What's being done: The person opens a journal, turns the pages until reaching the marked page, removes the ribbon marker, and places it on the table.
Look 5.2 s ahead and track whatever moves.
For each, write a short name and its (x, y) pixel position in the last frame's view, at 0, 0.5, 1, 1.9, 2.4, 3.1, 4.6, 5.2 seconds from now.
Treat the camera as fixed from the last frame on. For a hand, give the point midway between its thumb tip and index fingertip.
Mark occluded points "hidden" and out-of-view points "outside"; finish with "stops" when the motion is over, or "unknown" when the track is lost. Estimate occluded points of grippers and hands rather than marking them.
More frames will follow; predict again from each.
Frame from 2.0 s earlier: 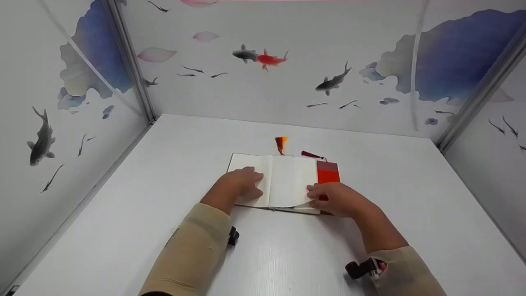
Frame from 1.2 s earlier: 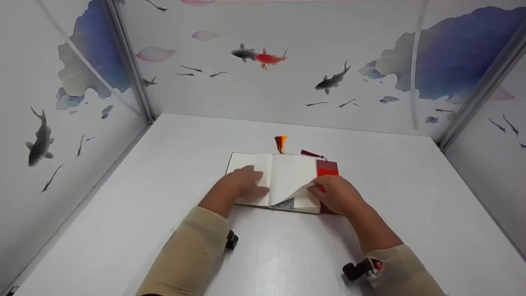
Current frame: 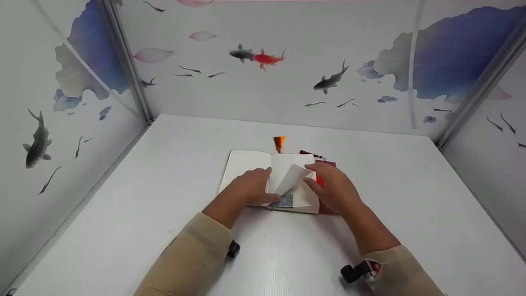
pale green bookmark with red tassel: (286, 200) (286, 200) (286, 200) (286, 200) (286, 200) (286, 200) (302, 184) (304, 184)
left hand: (278, 183) (282, 172) (283, 181) (278, 184) (268, 187) stops

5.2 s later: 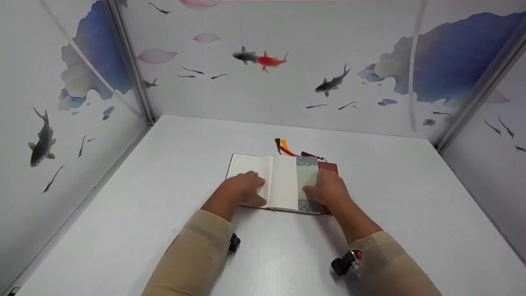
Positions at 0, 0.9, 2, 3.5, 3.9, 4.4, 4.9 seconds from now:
pale green bookmark with red tassel: (308, 184) (331, 171) (355, 189) stops
right hand: (313, 184) (346, 167) (368, 183) (314, 177) (304, 182) (298, 195) (300, 195)

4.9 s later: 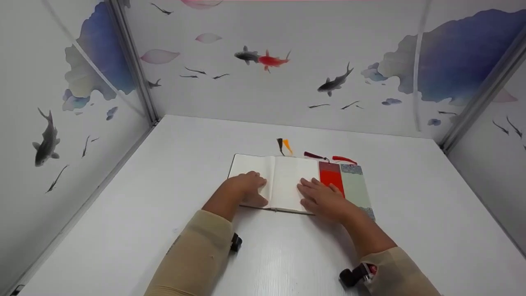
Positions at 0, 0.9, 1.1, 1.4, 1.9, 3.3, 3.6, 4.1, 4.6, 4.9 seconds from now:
left hand: (270, 191) (273, 189) (277, 190) (278, 194) (280, 193) (290, 177) (287, 177) unknown
right hand: (301, 196) (310, 203) (312, 199) (312, 192) (311, 187) (307, 197) unknown

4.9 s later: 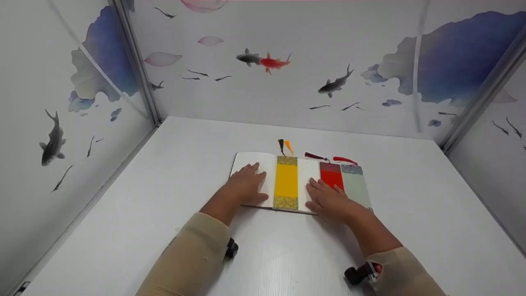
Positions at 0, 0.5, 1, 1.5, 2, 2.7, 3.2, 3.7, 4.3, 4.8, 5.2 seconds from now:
yellow bookmark with yellow tassel: (287, 183) (287, 183) (287, 183) (286, 182) (301, 184) (309, 186) (313, 185) (317, 185) (350, 173) (384, 175) (391, 183)
right hand: (308, 197) (307, 197) (294, 189) (277, 190) (292, 194) (306, 185) (316, 186) (331, 179) (365, 168) (401, 171) (408, 177)

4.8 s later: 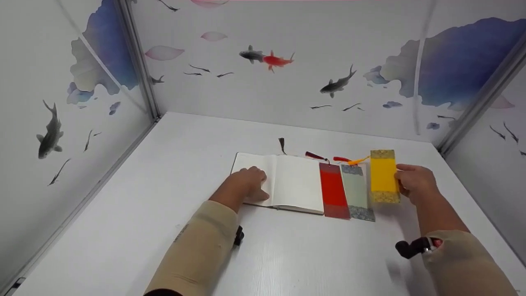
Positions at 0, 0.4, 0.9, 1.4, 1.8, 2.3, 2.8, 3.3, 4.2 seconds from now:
yellow bookmark with yellow tassel: (385, 176) (391, 184) (382, 194) stops
right hand: (401, 172) (407, 178) (395, 190) (386, 184) (369, 177) (343, 180) (314, 185) (304, 195) (306, 199)

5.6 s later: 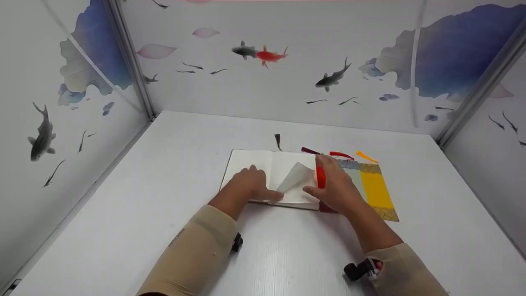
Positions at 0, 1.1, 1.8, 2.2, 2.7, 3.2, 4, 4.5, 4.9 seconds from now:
left hand: (274, 188) (283, 169) (279, 171) (271, 173) (267, 182) unknown

